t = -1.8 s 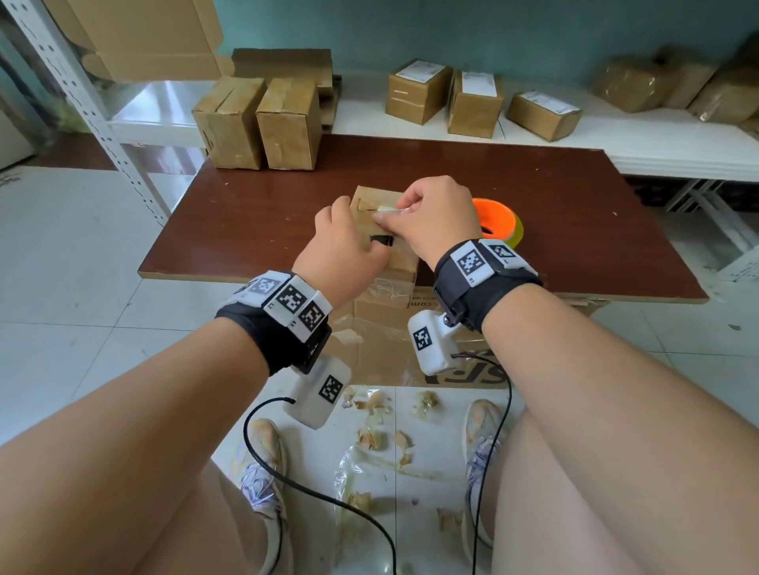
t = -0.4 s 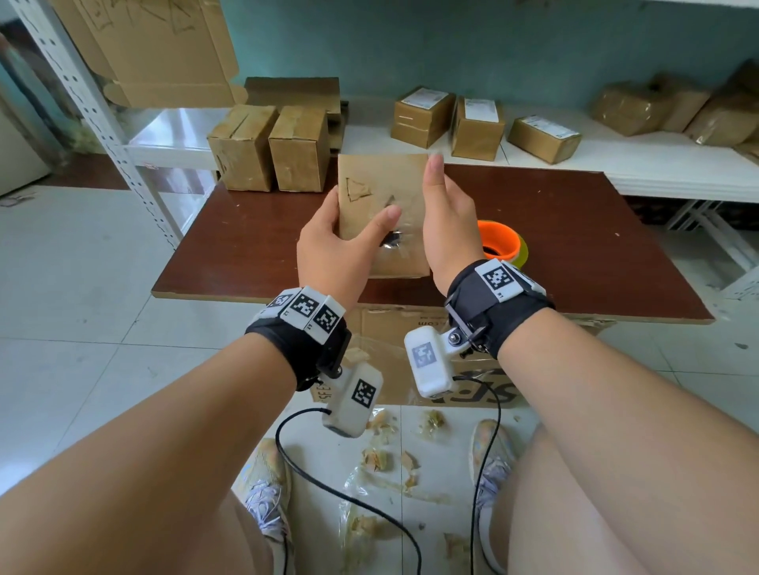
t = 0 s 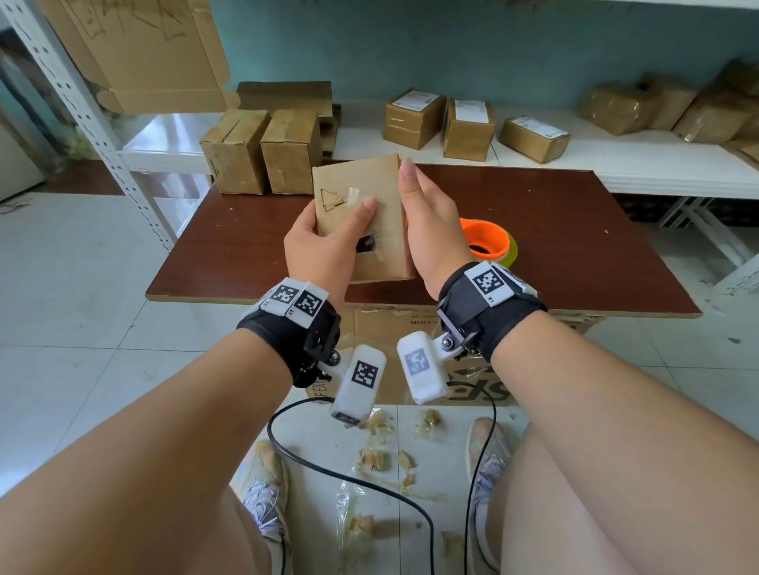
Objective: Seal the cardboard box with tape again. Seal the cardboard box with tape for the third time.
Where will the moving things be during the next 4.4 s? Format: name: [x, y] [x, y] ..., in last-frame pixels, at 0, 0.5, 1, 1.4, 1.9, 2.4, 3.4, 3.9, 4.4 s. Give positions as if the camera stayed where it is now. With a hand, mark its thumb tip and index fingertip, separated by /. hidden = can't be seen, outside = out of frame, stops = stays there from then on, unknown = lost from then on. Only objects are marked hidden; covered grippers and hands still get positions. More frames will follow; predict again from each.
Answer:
small cardboard box with black mark: [363, 219] [364, 226] [365, 238] [377, 246] [373, 248] [387, 241] [419, 276] stops
orange and blue tape dispenser: [486, 242] [486, 242] [486, 242] [486, 242] [440, 239] [467, 231] [454, 222] [442, 223] [449, 235]
left hand: [370, 199]/[355, 197] [353, 186]/[357, 195] [375, 202]/[352, 208] [374, 226]/[306, 211] [330, 225]/[328, 234] [360, 223]/[344, 217] [382, 166]/[413, 188] [374, 189]/[378, 195] [376, 210]/[383, 210]
right hand: [399, 155]/[396, 157] [366, 195]/[403, 157] [378, 202]/[401, 170] [392, 203]/[415, 194] [424, 204]/[444, 211] [465, 231]/[481, 256] [443, 168]/[471, 236] [418, 207]/[472, 238] [426, 230]/[482, 247]

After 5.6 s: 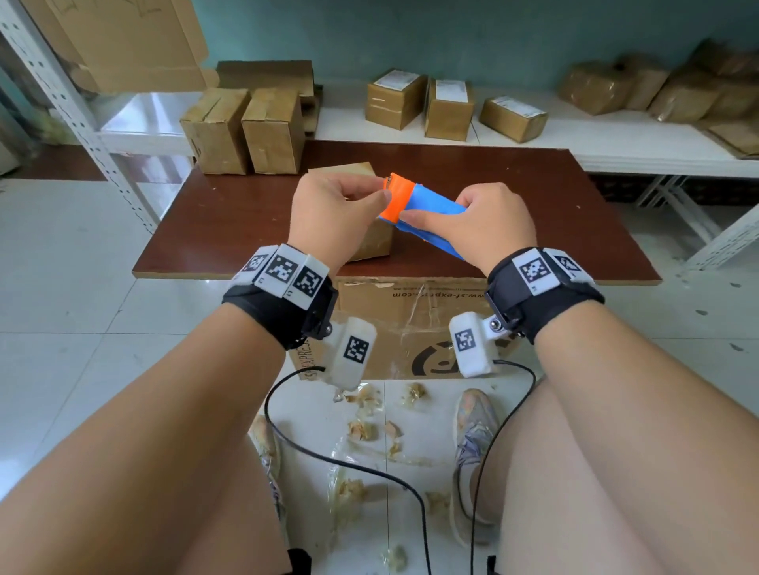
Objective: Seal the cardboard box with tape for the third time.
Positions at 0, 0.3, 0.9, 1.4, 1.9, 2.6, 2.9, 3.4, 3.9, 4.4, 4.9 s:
orange and blue tape dispenser: [425, 213] [419, 199] [417, 190] [416, 183] [406, 182] [414, 194] [415, 203] [410, 209] [405, 212] [453, 202] [480, 214]
short piece of clear tape: hidden hidden hidden hidden [344, 155] [346, 159] [344, 163] [364, 185] hidden hidden hidden
left hand: [381, 190]/[389, 183] [376, 178]/[386, 169] [380, 176]/[382, 166] [373, 161]/[382, 156] [329, 150]/[323, 154] [324, 157]/[322, 164] [329, 160]/[328, 166] [353, 170]/[352, 178] [377, 185]/[380, 191] [405, 179]/[409, 184] [327, 171]/[324, 170]
right hand: [405, 207]/[462, 229] [395, 191]/[457, 213] [395, 183]/[452, 206] [395, 175]/[456, 198] [386, 170]/[449, 197] [400, 185]/[456, 209] [403, 195]/[458, 216] [389, 208]/[457, 219] [373, 202]/[437, 231] [445, 203]/[465, 223] [397, 190]/[398, 174]

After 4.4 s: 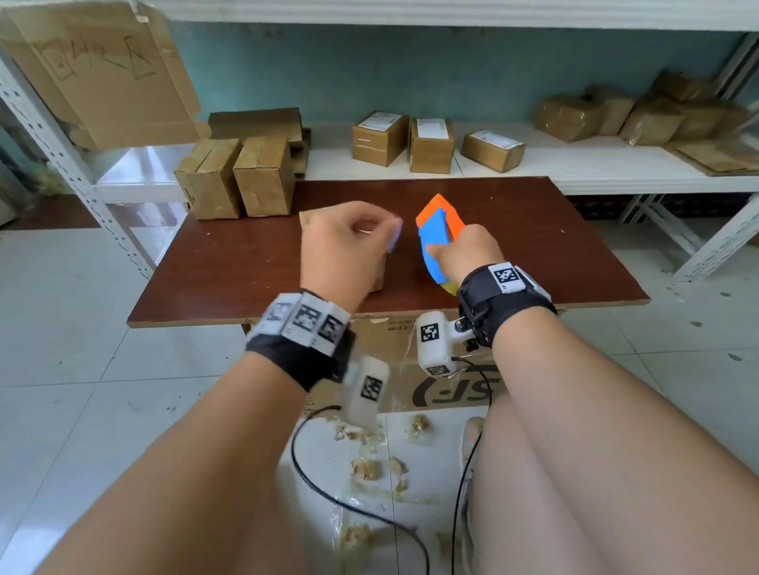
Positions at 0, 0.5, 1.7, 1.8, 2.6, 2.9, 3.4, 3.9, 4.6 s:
orange and blue tape dispenser: [440, 239] [464, 258] stops
short piece of clear tape: hidden hidden [338, 220] [343, 228] [349, 224] [355, 220] [344, 240] [347, 250] [351, 255]
left hand: [392, 221]/[396, 226] [316, 216]/[314, 215] [332, 223]/[332, 227] [335, 228]/[334, 231] [350, 227]/[310, 199] [348, 221]/[338, 227] [334, 241]/[324, 236] [330, 240]/[306, 229] [339, 251]/[309, 238]
right hand: [433, 238]/[453, 255] [385, 229]/[386, 213] [344, 224]/[347, 228] [351, 231]/[355, 237] [370, 232]/[367, 226] [367, 221]/[369, 221] [353, 240]/[363, 245] [356, 245]/[365, 256] [357, 255]/[369, 256]

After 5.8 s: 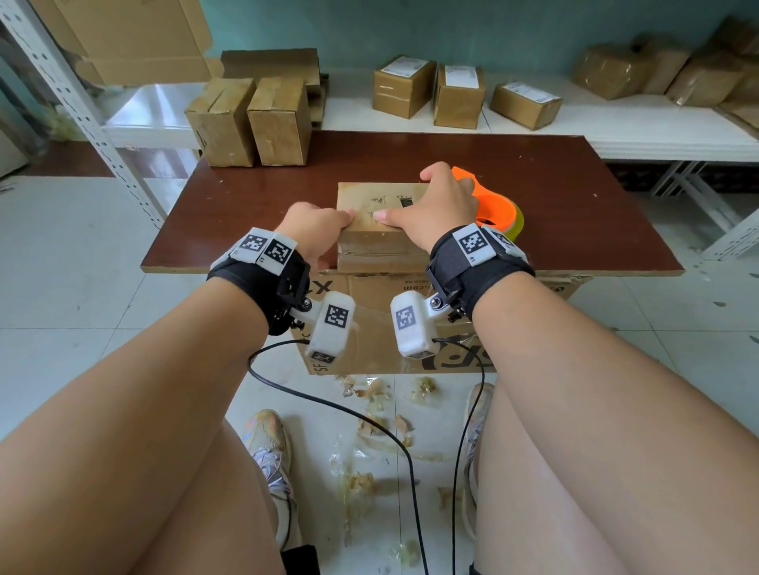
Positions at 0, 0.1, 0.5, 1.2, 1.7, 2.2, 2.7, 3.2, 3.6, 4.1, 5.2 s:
small cardboard box with black mark: [382, 225] [382, 226] [379, 196] [389, 157] [389, 142] [374, 144] [384, 152] [372, 173] [366, 183] [359, 197] [370, 213]
left hand: [353, 207]/[339, 222] [342, 206]/[339, 217] [374, 187]/[329, 192] [338, 155]/[343, 142] [365, 150]/[329, 115] [359, 144]/[336, 123] [357, 139]/[356, 139] [393, 163]/[319, 126] [380, 155]/[320, 147] [372, 163]/[331, 167] [387, 202]/[320, 193]
right hand: [375, 211]/[423, 176] [378, 210]/[428, 172] [377, 202]/[423, 152] [376, 171]/[451, 104] [375, 149]/[465, 116] [382, 148]/[427, 131] [417, 123]/[431, 128] [419, 131]/[431, 197] [411, 135]/[420, 197] [397, 163]/[410, 213] [405, 196]/[408, 196]

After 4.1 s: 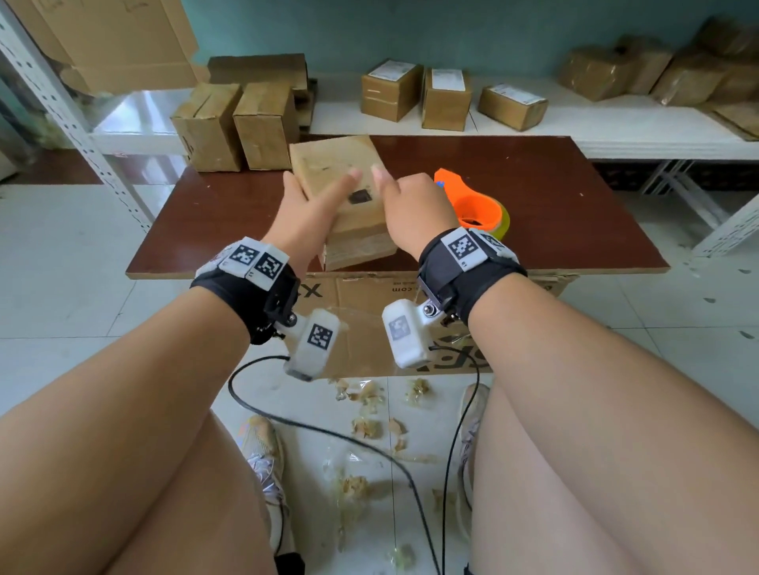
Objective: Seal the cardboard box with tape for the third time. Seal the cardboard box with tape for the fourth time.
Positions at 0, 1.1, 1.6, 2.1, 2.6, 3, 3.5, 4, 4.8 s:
small cardboard box with black mark: [343, 199] [355, 215] [341, 218] [352, 215] [364, 223] [371, 215] [377, 236] stops
orange and blue tape dispenser: [473, 207] [473, 207] [473, 207] [473, 207] [451, 210] [475, 179] [477, 127] [393, 122] [410, 111]
left hand: [353, 165]/[315, 170] [372, 204]/[305, 196] [324, 185]/[284, 207] [328, 194]/[307, 223] [335, 200]/[321, 220] [335, 190]/[321, 215] [377, 131]/[398, 160] [323, 153]/[356, 169] [360, 139]/[381, 155]
right hand: [380, 165]/[395, 214] [390, 198]/[393, 197] [352, 220]/[381, 210] [385, 199]/[390, 205] [425, 225]/[459, 238] [471, 168]/[476, 194] [468, 84]/[444, 121] [410, 121]/[380, 140] [442, 79]/[419, 132]

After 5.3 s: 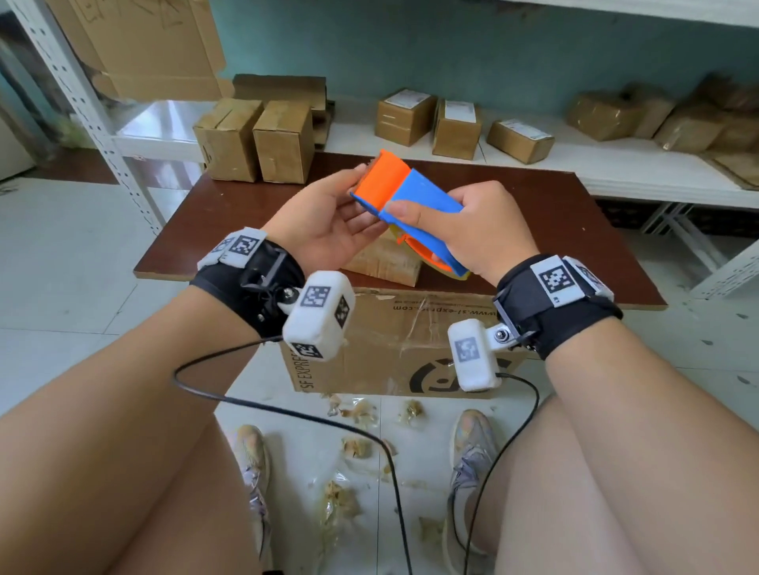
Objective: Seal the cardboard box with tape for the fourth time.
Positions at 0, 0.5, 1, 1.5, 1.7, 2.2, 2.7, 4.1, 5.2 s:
orange and blue tape dispenser: [412, 213] [409, 231] [409, 236] [417, 246] [435, 256] [472, 267] [496, 269] [467, 217] [498, 223]
long strip of clear tape: hidden hidden hidden hidden [368, 208] [333, 200] [342, 202] [424, 203] [452, 228]
left hand: [365, 171]/[380, 185] [363, 192]/[372, 210] [364, 197]/[365, 207] [364, 198]/[364, 204] [339, 186]/[340, 190] [255, 155]/[257, 162] [218, 140]/[232, 150] [405, 199]/[397, 206] [431, 175]/[420, 169]
right hand: [392, 201]/[458, 238] [389, 225]/[447, 247] [389, 233]/[452, 248] [402, 250]/[473, 263] [415, 262]/[491, 273] [458, 276]/[521, 286] [491, 280]/[537, 289] [451, 214]/[496, 240] [477, 222]/[513, 240]

